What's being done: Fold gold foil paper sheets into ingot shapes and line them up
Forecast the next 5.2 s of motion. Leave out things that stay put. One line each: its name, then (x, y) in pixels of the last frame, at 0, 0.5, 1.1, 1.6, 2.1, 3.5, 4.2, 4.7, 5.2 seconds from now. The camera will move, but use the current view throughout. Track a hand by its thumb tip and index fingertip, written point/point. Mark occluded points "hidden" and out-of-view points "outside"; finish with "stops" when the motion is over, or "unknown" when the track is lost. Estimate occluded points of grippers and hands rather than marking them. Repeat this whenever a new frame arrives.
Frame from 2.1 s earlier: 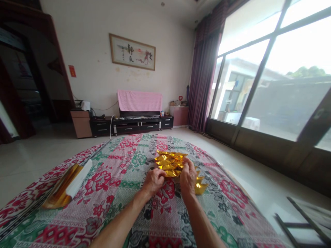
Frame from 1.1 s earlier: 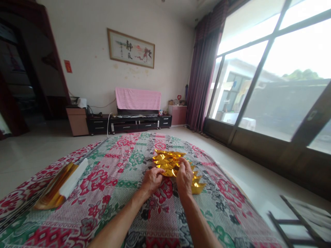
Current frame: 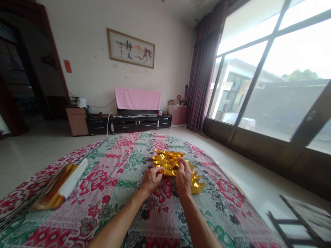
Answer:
gold foil sheet with white back: hidden hidden hidden hidden hidden (119, 172) (124, 174) (127, 170) (127, 181)
left hand: (160, 174)/(165, 169) (159, 175)/(163, 167) (120, 171)/(125, 168) (71, 174)/(71, 168) (66, 176)/(68, 176) (114, 183)/(120, 183) (115, 183)/(118, 182) (127, 183)/(131, 183) (116, 176)/(116, 168)
right hand: (182, 163)/(178, 159) (181, 162)/(178, 159) (138, 188)/(130, 186) (121, 190)/(114, 191) (121, 191)/(114, 193) (145, 179)/(146, 166) (140, 177)/(142, 166) (134, 175)/(133, 169) (137, 178)/(132, 176)

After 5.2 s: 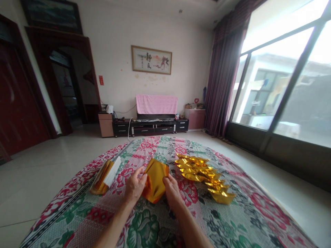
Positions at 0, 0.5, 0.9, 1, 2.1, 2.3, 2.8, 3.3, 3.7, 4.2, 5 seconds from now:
left hand: (145, 174)/(144, 167) (145, 172)/(146, 174) (148, 173)/(148, 173) (148, 176)/(148, 175) (145, 180)/(147, 184) (146, 179)/(147, 181) (145, 181)/(148, 170) (146, 181)/(145, 167) (148, 175)/(148, 170) (146, 175)/(146, 175) (144, 173)/(146, 174)
right hand: (164, 179)/(159, 177) (162, 175)/(159, 177) (164, 174)/(161, 172) (163, 176)/(162, 175) (163, 180)/(163, 188) (164, 180)/(164, 186) (163, 182)/(164, 180) (163, 179)/(164, 169) (162, 177)/(163, 168) (163, 175)/(160, 176) (165, 173)/(163, 177)

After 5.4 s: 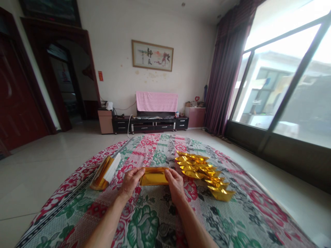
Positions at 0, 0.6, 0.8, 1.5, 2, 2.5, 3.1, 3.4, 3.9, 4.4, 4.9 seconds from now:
gold foil sheet with white back: (154, 176) (155, 176) (155, 176) (155, 176) (155, 176) (155, 177) (155, 179) (154, 183) stops
left hand: (144, 170)/(146, 171) (145, 170)/(146, 171) (145, 170)/(146, 171) (145, 170)/(147, 171) (146, 170)/(147, 174) (146, 170)/(146, 174) (146, 172)/(144, 177) (144, 175)/(144, 181) (144, 175)/(144, 180) (145, 176)/(145, 174) (146, 177)/(145, 178)
right hand: (166, 170)/(163, 171) (168, 170)/(164, 172) (168, 169)/(164, 172) (168, 169)/(165, 173) (168, 169)/(165, 173) (168, 170)/(165, 172) (167, 172)/(165, 172) (166, 177)/(163, 179) (166, 177)/(164, 180) (166, 178)/(164, 175) (163, 181)/(164, 181)

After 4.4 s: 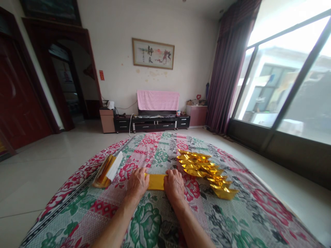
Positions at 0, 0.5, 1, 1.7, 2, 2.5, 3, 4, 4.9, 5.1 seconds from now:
left hand: (147, 174)/(147, 172) (148, 175)/(147, 176) (154, 184)/(148, 177) (154, 185)/(148, 177) (153, 185)/(148, 177) (158, 186)/(149, 178) (148, 186)/(147, 178) (135, 182)/(142, 171) (146, 177)/(149, 169) unknown
right hand: (168, 177)/(166, 174) (165, 179)/(165, 179) (161, 186)/(165, 180) (171, 185)/(165, 180) (165, 185)/(166, 180) (167, 187)/(164, 178) (167, 187)/(163, 180) (167, 188)/(165, 175) (169, 183)/(169, 168) (168, 182)/(169, 168)

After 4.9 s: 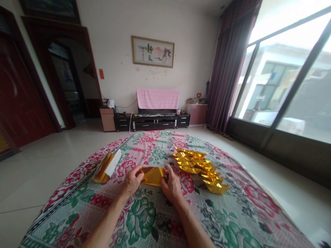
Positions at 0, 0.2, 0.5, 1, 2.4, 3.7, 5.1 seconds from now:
right hand: (164, 179)/(165, 165) (164, 177)/(165, 164) (164, 175)/(167, 163) (165, 171)/(163, 166) (165, 174)/(165, 166) (166, 173)/(167, 171) (164, 183)/(160, 182)

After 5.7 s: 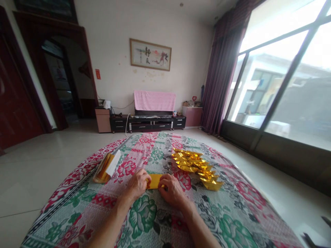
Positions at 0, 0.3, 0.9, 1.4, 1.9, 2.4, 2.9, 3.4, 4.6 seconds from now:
left hand: (144, 180)/(150, 182) (150, 182)/(151, 185) (150, 178)/(151, 180) (150, 177)/(152, 178) (149, 178)/(151, 180) (147, 177)/(152, 180) (147, 176)/(150, 174) stops
right hand: (162, 188)/(159, 189) (161, 186)/(160, 188) (163, 180)/(161, 182) (167, 178)/(164, 180) (166, 176)/(164, 178) (166, 175)/(164, 178) (166, 174)/(164, 177) (166, 175)/(164, 178) (164, 176)/(161, 179)

